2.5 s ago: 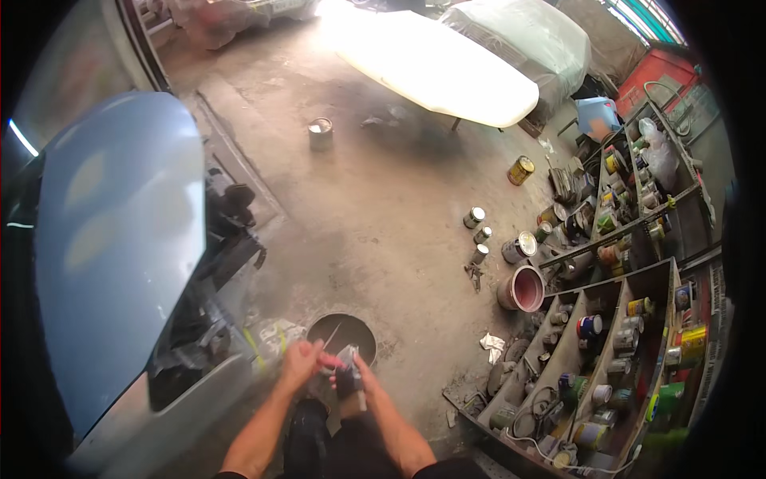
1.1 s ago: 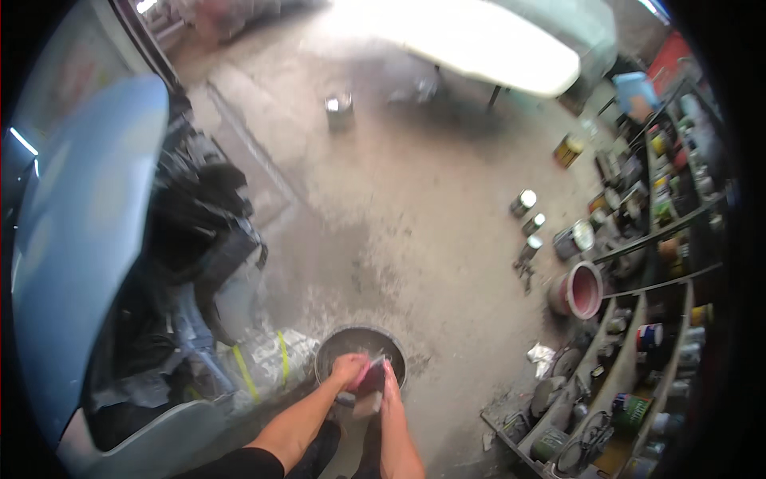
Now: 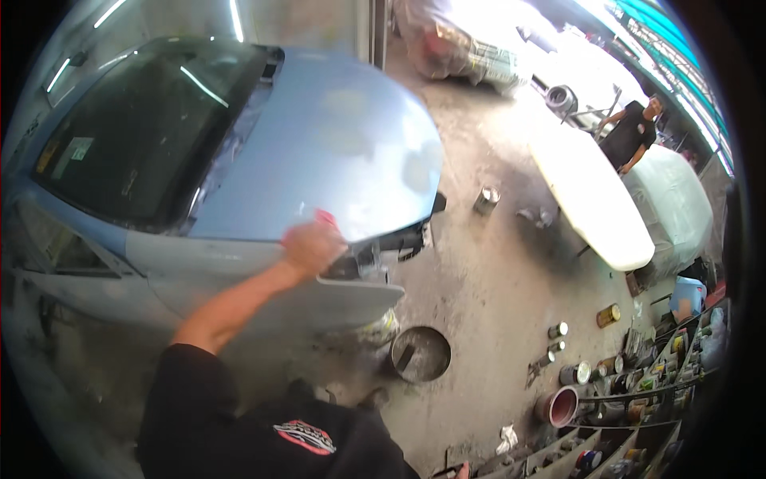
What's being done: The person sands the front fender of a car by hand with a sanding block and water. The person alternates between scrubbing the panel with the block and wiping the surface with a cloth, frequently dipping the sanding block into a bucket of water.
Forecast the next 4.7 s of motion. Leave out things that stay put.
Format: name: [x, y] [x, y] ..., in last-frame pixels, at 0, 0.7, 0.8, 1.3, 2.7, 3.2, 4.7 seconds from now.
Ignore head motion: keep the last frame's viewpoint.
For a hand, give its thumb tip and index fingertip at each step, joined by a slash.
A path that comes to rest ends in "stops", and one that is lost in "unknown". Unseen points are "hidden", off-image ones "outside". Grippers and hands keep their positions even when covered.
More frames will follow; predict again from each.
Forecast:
pink cloth: [324, 220] [311, 200] [307, 178] stops
wooden sanding block with sandpaper: hidden [383, 330] [358, 315] [344, 301] [344, 270] [325, 276] [364, 268]
left hand: [339, 248]/[339, 241] [293, 201]/[300, 199] [290, 180]/[296, 178] [289, 184]/[300, 177] [283, 183]/[299, 176] stops
right hand: [468, 464]/[452, 471] [427, 322]/[398, 294] [407, 306]/[390, 269] [333, 288]/[363, 274] [318, 283]/[348, 259] [311, 291]/[332, 261] [341, 279]/[362, 251]

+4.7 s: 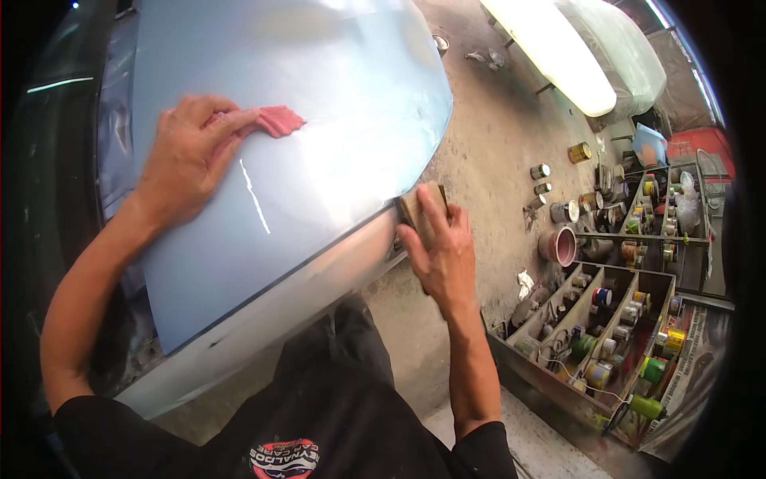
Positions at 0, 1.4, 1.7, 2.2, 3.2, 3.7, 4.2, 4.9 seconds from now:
wooden sanding block with sandpaper: [425, 216] [426, 209] [418, 215] [389, 237] [341, 271] [393, 234] [377, 239] [418, 213]
right hand: [393, 239]/[414, 193] [393, 244]/[409, 197] [395, 238]/[414, 192] [361, 266]/[381, 214] [330, 288]/[344, 239] [360, 256]/[388, 206] [361, 258]/[384, 210] [390, 237]/[411, 195]

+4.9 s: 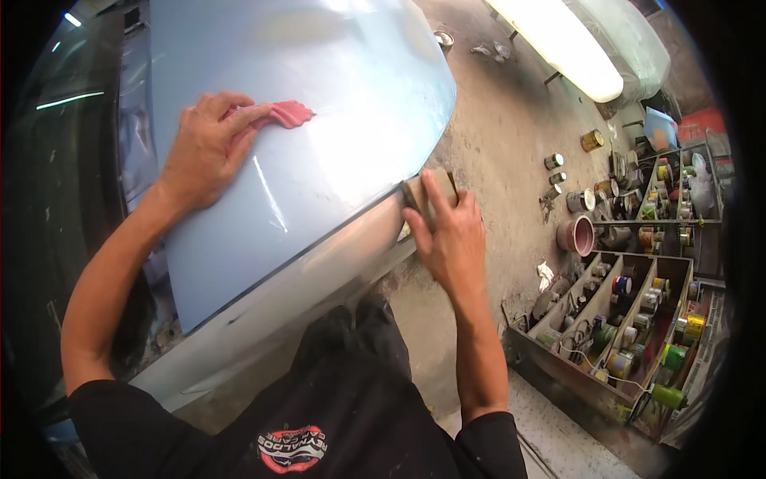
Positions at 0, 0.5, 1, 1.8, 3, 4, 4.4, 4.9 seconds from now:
pink cloth: [284, 114] [283, 114] [286, 110] [282, 113] [446, 129] [271, 166] stops
wooden sanding block with sandpaper: [431, 198] [336, 261] [428, 199] [416, 209] [464, 352] [319, 284] [340, 271] [364, 234]
left hand: [246, 135]/[265, 108] [249, 133]/[268, 106] [250, 129]/[270, 104] [244, 132]/[263, 105] [420, 136]/[424, 129] [255, 181]/[267, 170] [258, 179]/[269, 170] [263, 183]/[273, 173]
right hand: [405, 221]/[422, 180] [329, 287]/[334, 231] [391, 231]/[416, 183] [380, 233]/[409, 187] [468, 335]/[476, 330] [313, 283]/[338, 246] [331, 269]/[357, 235] [352, 243]/[371, 201]

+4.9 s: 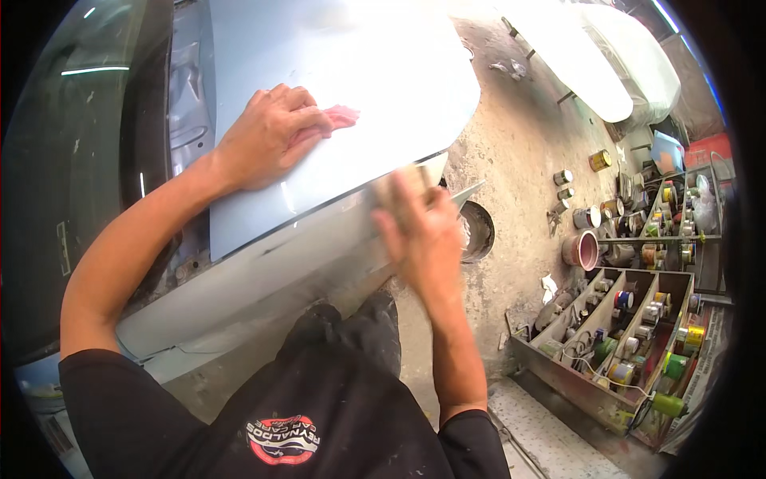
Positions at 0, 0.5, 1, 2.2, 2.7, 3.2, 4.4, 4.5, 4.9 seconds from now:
pink cloth: [335, 117] [349, 114] [333, 126] [290, 217] [258, 140] stops
wooden sanding block with sandpaper: [402, 198] [462, 181] [482, 200] [409, 382] [413, 394] [425, 383] [459, 353] [462, 361] [467, 392]
left hand: [316, 137]/[326, 130] [322, 138]/[334, 131] [299, 160]/[324, 143] [249, 214]/[282, 208] [374, 242]/[398, 178] [374, 234]/[394, 175] [336, 263]/[339, 201] [331, 286]/[323, 228] [313, 377]/[303, 355]
right hand: [390, 205]/[411, 169] [425, 196]/[446, 162] [469, 195]/[486, 180] [415, 362]/[411, 367] [421, 373]/[416, 376] [430, 366]/[427, 368] [460, 339]/[461, 340] [461, 348]/[463, 347] [461, 391]/[466, 388]

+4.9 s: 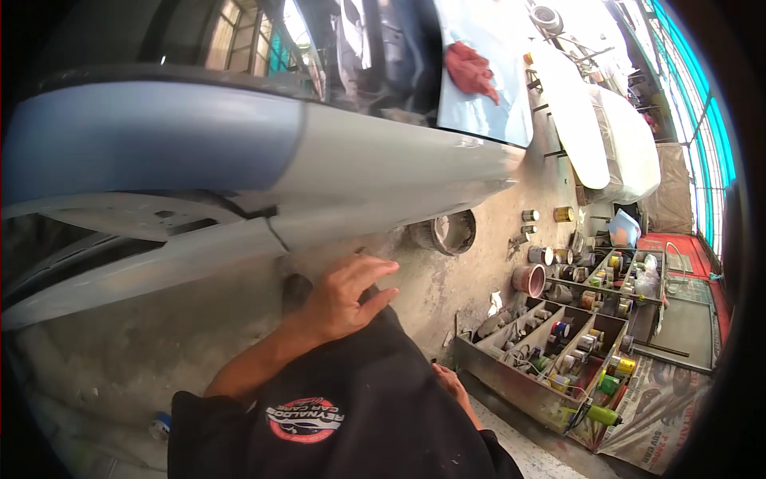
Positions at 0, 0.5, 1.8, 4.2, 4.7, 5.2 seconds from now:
wooden sanding block with sandpaper: [436, 366] hidden [447, 337] [468, 237] stops
left hand: [394, 295]/[396, 267] [380, 300]/[384, 273] [482, 210]/[491, 170] unknown
right hand: [432, 364]/[432, 364] [435, 363]/[436, 363] [450, 323]/[459, 323] [388, 253]/[387, 257] [396, 233]/[388, 239] [420, 224]/[410, 227]

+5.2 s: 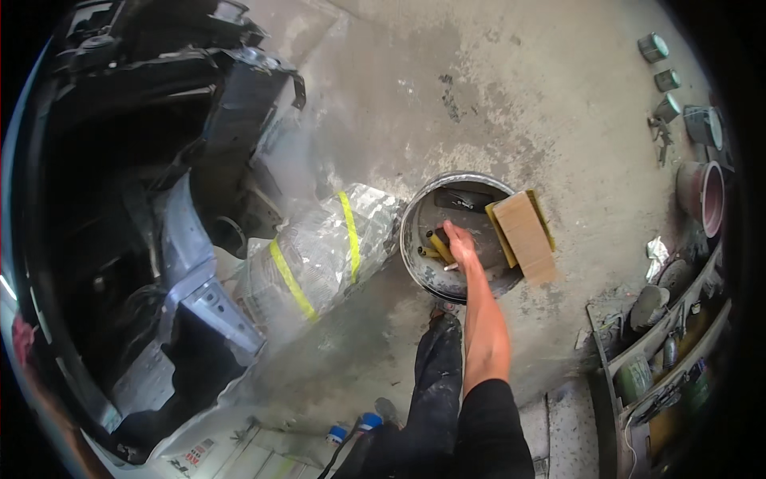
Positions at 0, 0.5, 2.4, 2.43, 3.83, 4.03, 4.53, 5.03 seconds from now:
pink cloth: hidden [76, 264] [123, 400] [123, 401] [127, 391] [122, 401] [120, 408] [131, 412]
small black sandpaper block: [440, 243] [411, 291] [122, 402] [130, 412] [131, 392] [126, 393] [190, 451] [125, 416]
right hand: [452, 223]/[444, 230] [427, 283]/[409, 247] [151, 417]/[120, 407] [157, 425]/[127, 416] [158, 409]/[128, 394] [149, 407]/[120, 392] [181, 471]/[167, 431] [164, 435]/[123, 425]

